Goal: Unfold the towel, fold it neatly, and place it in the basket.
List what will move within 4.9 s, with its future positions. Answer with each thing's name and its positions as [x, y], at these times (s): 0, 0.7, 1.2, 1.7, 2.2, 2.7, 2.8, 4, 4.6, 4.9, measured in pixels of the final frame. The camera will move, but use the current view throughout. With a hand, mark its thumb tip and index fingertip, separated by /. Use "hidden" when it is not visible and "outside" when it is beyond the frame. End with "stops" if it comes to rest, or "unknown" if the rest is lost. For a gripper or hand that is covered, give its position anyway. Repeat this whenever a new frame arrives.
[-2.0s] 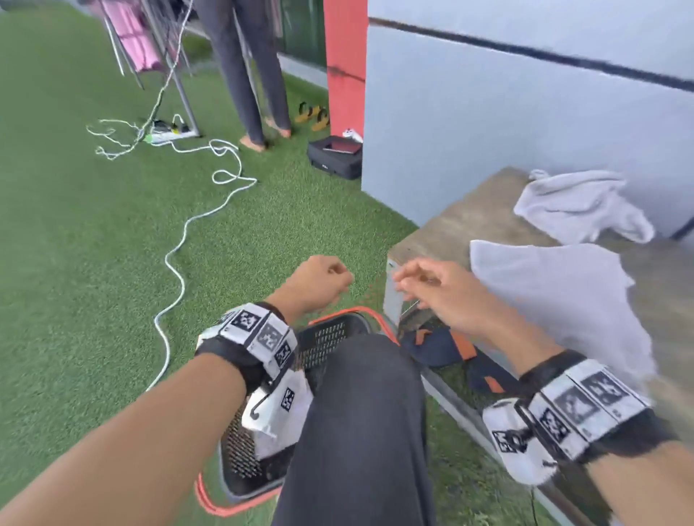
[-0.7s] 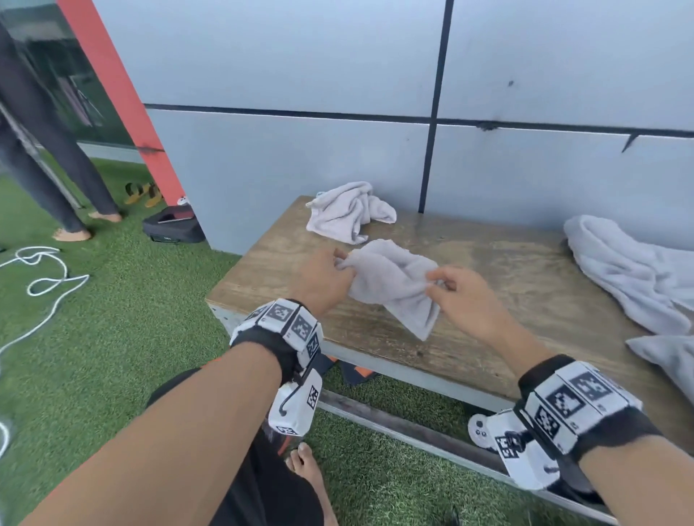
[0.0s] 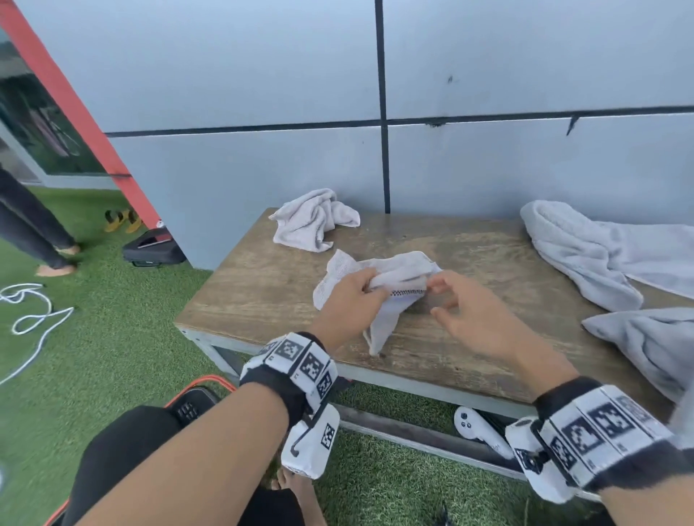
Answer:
light grey towel with checkered stripe: [385, 287] [393, 310] [387, 300] [410, 295] [408, 316] [425, 326] [425, 327] [426, 277] [409, 307] [403, 323]
left hand: [386, 287]/[388, 293] [352, 269]/[348, 251] [429, 313]/[428, 312] [382, 260]/[376, 268] [423, 278]/[415, 291] [436, 270]/[415, 280] [434, 265]/[412, 280] [344, 247]/[353, 248] [324, 255]/[336, 258] [350, 279]/[345, 286]
right hand: [433, 311]/[421, 286] [423, 353]/[422, 313] [440, 302]/[438, 286] [460, 272]/[442, 289] [433, 271]/[425, 273] [452, 270]/[448, 277] [452, 268]/[443, 273] [556, 232]/[545, 235] [536, 269]/[533, 267] [520, 289]/[517, 284]

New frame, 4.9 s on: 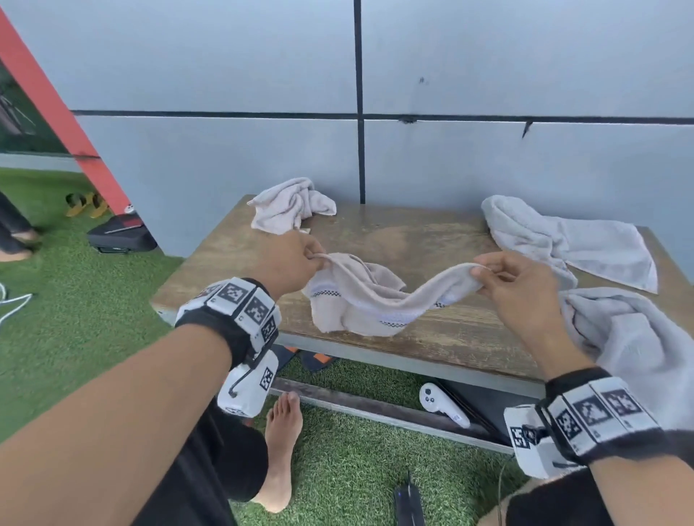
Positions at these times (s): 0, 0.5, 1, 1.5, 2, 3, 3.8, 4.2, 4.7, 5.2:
light grey towel with checkered stripe: [374, 300] [368, 301] [407, 171] [410, 124] [410, 130] [423, 145] [413, 166] [405, 214] [403, 254] [406, 302]
left hand: [326, 259]/[321, 265] [357, 292]/[349, 297] [363, 131]/[366, 133] [349, 76]/[349, 74] [354, 65]/[347, 70] [382, 80]/[375, 89] [348, 144]/[342, 150] [331, 207]/[320, 217] [320, 254]/[312, 264] [314, 306]/[309, 317]
right hand: [474, 269]/[472, 263] [387, 309]/[383, 311] [469, 123]/[468, 127] [504, 63]/[503, 65] [504, 66]/[503, 66] [520, 123]/[519, 125] [498, 147]/[495, 151] [496, 214]/[498, 219] [503, 275]/[503, 284] [513, 331]/[520, 345]

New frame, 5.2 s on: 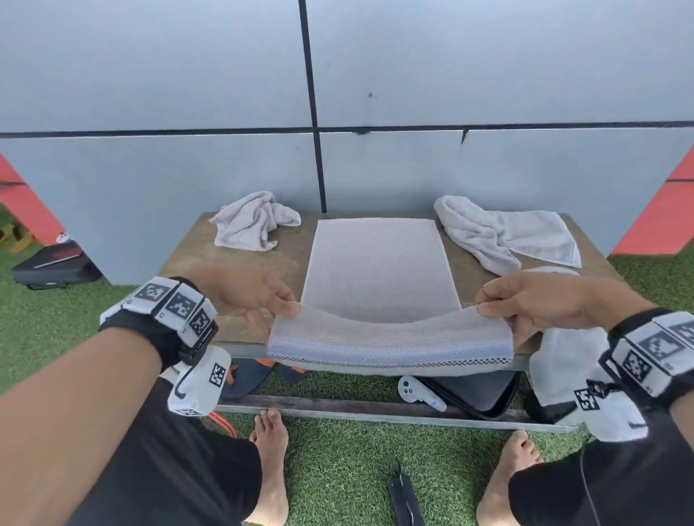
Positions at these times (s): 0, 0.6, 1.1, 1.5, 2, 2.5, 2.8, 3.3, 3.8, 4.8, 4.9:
light grey towel with checkered stripe: [385, 298] [383, 278] [382, 278] [369, 289] [370, 293] [372, 294] [369, 293] stops
left hand: [299, 314]/[296, 324] [313, 216]/[309, 225] [325, 219]/[322, 225] [309, 240]/[303, 244] [400, 274]/[391, 266] [397, 248]/[399, 249] [389, 241]/[393, 246] [396, 249]/[395, 253] [395, 244]/[391, 245] stops
right hand: [478, 311]/[486, 323] [452, 218]/[457, 229] [433, 217]/[431, 223] [411, 241]/[413, 241] [403, 256]/[396, 251] [405, 257]/[407, 238] [407, 239]/[414, 234] [397, 249]/[402, 231] [403, 238]/[401, 239] [399, 237]/[393, 241] [395, 239]/[393, 243]

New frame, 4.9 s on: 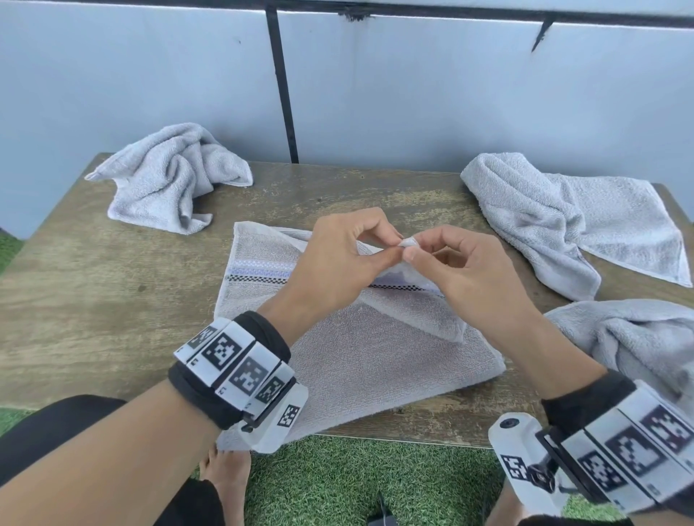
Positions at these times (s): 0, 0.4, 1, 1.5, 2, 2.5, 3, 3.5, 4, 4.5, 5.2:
light grey towel with checkered stripe: [352, 334] [360, 336] [380, 350] [396, 364] [400, 364] [394, 363] [368, 342] [374, 109] [353, 446] [366, 376] [366, 371]
left hand: [406, 251]/[392, 254] [412, 261]/[392, 253] [347, 265]/[332, 274] [324, 314]/[305, 314] [258, 319]/[242, 330] [219, 308]/[209, 336] [138, 181]/[170, 171] outside [167, 410]/[168, 422] [249, 299]/[256, 303] [251, 295]/[255, 305]
right hand: [408, 247]/[405, 252] [429, 233]/[426, 237] [541, 225]/[526, 235] [565, 241]/[555, 256] [569, 238]/[552, 251] [564, 230]/[547, 239] [604, 184]/[602, 203] outside [525, 394]/[530, 423] [501, 332]/[510, 351] [490, 320]/[496, 337]

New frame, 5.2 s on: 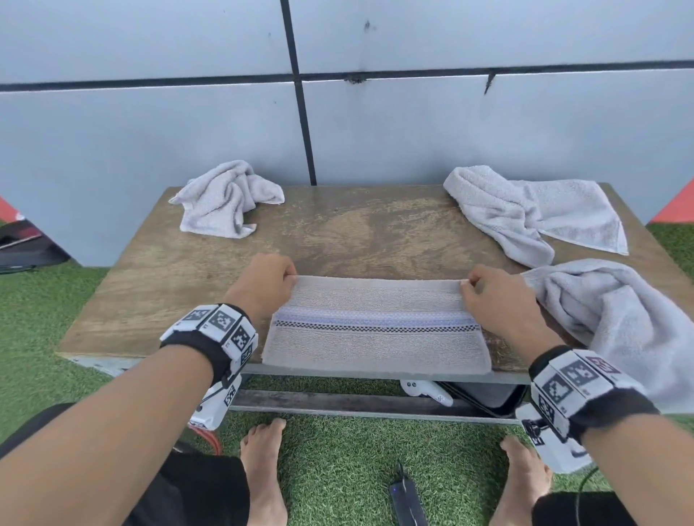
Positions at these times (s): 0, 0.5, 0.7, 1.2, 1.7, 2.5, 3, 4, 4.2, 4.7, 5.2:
light grey towel with checkered stripe: [377, 324] [378, 324] [376, 327] [369, 212] [356, 309] [366, 313] [362, 310] [364, 306] [368, 324] [373, 327] [378, 320]
left hand: [291, 272]/[293, 281] [293, 282]/[292, 288] [293, 285]/[287, 283] [251, 216]/[253, 202] [273, 328]/[243, 345] [293, 305]/[283, 293] [350, 297]/[347, 267] [322, 302]/[298, 279] [323, 323]/[305, 316] [291, 374]/[339, 323] [339, 319]/[344, 335]
right hand: [466, 281]/[472, 294] [460, 282]/[461, 283] [458, 291]/[465, 293] [494, 212]/[500, 206] [457, 321]/[472, 335] [442, 312]/[455, 299] [365, 304]/[369, 270] [394, 340]/[400, 327] [424, 334]/[415, 300] [420, 374]/[393, 328] [415, 324]/[438, 361]

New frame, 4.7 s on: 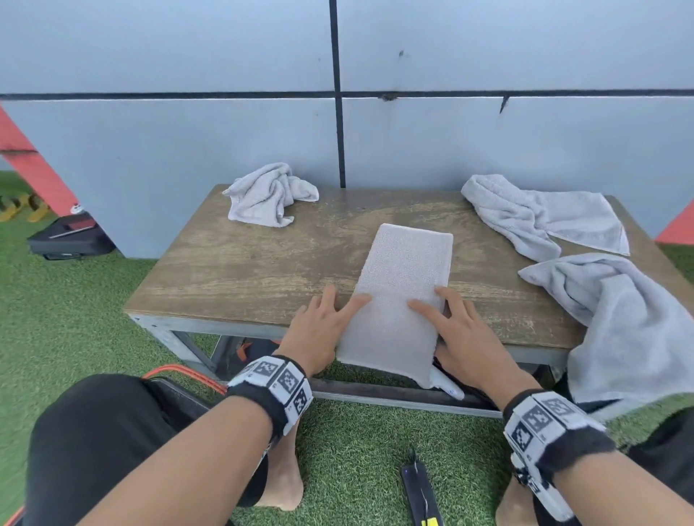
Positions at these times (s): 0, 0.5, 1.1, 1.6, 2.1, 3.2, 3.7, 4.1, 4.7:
light grey towel with checkered stripe: [397, 300] [405, 285] [416, 285] [415, 284] [409, 281] [369, 238] [86, 216] [84, 359] [153, 449]
left hand: [324, 338]/[368, 294] [373, 280]/[374, 300] [384, 266]/[380, 274] [380, 262]/[371, 273] [399, 291]/[365, 257] [358, 223]/[352, 213] [26, 221]/[26, 198] [54, 383]/[47, 379] [146, 469]/[144, 467]
right hand: [437, 343]/[414, 302] [436, 290]/[455, 322] [444, 272]/[441, 293] [441, 273]/[452, 293] [429, 283]/[429, 277] [403, 253]/[388, 256] [146, 246]/[173, 177] [124, 345]/[100, 298] [170, 427]/[157, 431]

